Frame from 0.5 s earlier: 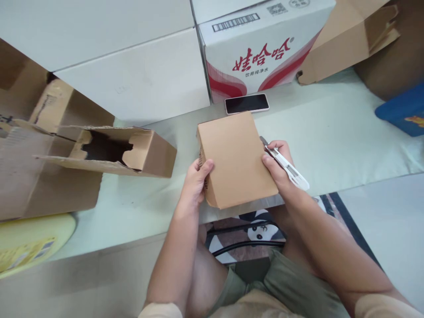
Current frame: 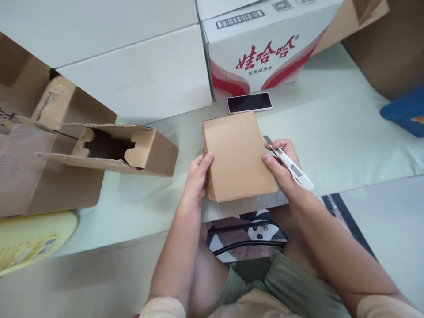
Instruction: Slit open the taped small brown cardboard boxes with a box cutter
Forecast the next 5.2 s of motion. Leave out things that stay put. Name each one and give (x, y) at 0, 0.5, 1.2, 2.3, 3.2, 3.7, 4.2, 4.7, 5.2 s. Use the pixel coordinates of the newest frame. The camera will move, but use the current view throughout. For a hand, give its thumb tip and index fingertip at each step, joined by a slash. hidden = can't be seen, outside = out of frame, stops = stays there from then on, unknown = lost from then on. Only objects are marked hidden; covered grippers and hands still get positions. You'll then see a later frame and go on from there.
small brown cardboard box: (238, 157) (237, 157) (235, 158) (265, 167) (264, 163) (262, 164) (263, 167) stops
white box cutter: (290, 165) (289, 166) (297, 162) (351, 231) hidden hidden (360, 248) (374, 242) (334, 226)
left hand: (213, 152)/(215, 159) (213, 151)/(208, 158) (206, 162)/(208, 158) (290, 223)/(263, 193) (278, 197)/(276, 191) (274, 202)/(272, 185) (277, 204)/(270, 187) (287, 215)/(274, 189) (284, 214)/(276, 193)
right hand: (261, 157)/(273, 150) (261, 157)/(270, 151) (266, 153)/(278, 148) (295, 201)/(297, 190) unknown

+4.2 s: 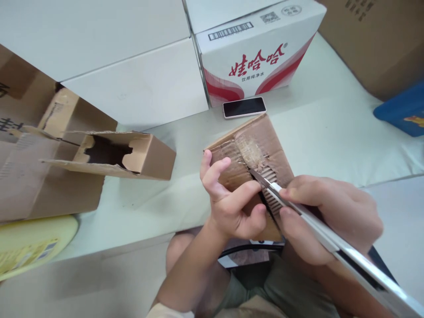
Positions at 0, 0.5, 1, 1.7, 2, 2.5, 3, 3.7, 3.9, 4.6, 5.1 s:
small brown cardboard box: (252, 170) (254, 173) (253, 171) (252, 171) (253, 171) (253, 171) (254, 171) (269, 164) (269, 163) (267, 163) (268, 160)
white box cutter: (338, 247) (349, 241) (312, 226) (311, 220) (325, 228) (317, 216) (337, 232) (327, 185) (332, 185) (353, 198) (344, 184)
left hand: (265, 206)/(260, 189) (273, 217)/(263, 192) (270, 216)/(264, 195) (266, 213)/(264, 192) (265, 216)/(261, 190) (263, 215)/(258, 189) (260, 206)/(263, 189) (260, 188)/(268, 175) (259, 187)/(267, 174) (258, 187)/(266, 172) (285, 212)/(290, 183)
right hand: (278, 207)/(282, 213) (292, 212)/(297, 214) (269, 193)/(272, 196) (269, 190)/(273, 195) (277, 195)/(282, 200) (270, 192)/(272, 190) (277, 199)/(281, 205) (288, 162)/(291, 156) (291, 160)/(295, 156) (296, 171)/(299, 172) (302, 157)/(306, 154)

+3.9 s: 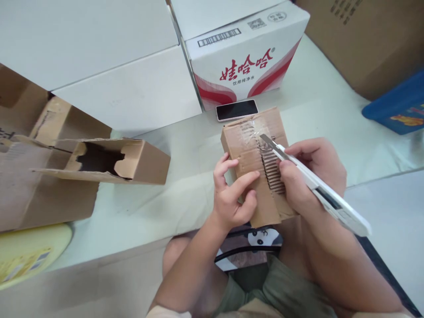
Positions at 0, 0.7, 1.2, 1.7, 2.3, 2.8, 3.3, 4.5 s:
small brown cardboard box: (258, 166) (256, 166) (257, 163) (255, 168) (226, 154) (217, 148) (228, 148) (225, 141)
white box cutter: (317, 187) (336, 200) (326, 186) (333, 185) (304, 157) (278, 163) stops
left hand: (249, 190)/(257, 177) (249, 190)/(256, 175) (274, 214)/(278, 186) (267, 218)/(269, 200) (194, 172)/(196, 176) (177, 165)/(188, 164) (196, 162)/(197, 168) (183, 162)/(188, 153)
right hand: (278, 163)/(281, 159) (284, 173)/(287, 175) (287, 161)/(292, 157) (292, 158)/(294, 156) (288, 137)/(290, 138) (258, 160)/(271, 153) (251, 170)/(270, 155) (258, 157)/(275, 154)

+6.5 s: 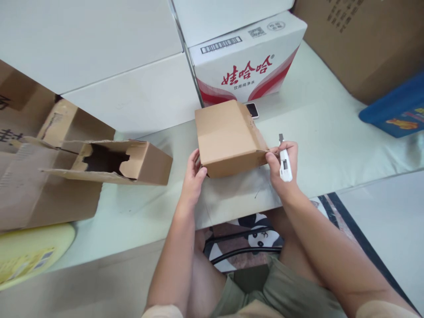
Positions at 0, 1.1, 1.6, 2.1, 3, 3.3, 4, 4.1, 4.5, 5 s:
white box cutter: (285, 162) (277, 161) (283, 162) (287, 160) (278, 160) stops
left hand: (204, 166)/(199, 150) (210, 166)/(209, 153) (209, 165)/(206, 151) (207, 165)/(204, 152) (206, 163)/(206, 154) stops
right hand: (265, 152)/(279, 151) (256, 160)/(276, 152) (264, 159)/(280, 153) (271, 151)/(276, 153) (260, 156)/(272, 152) (261, 156)/(272, 153) stops

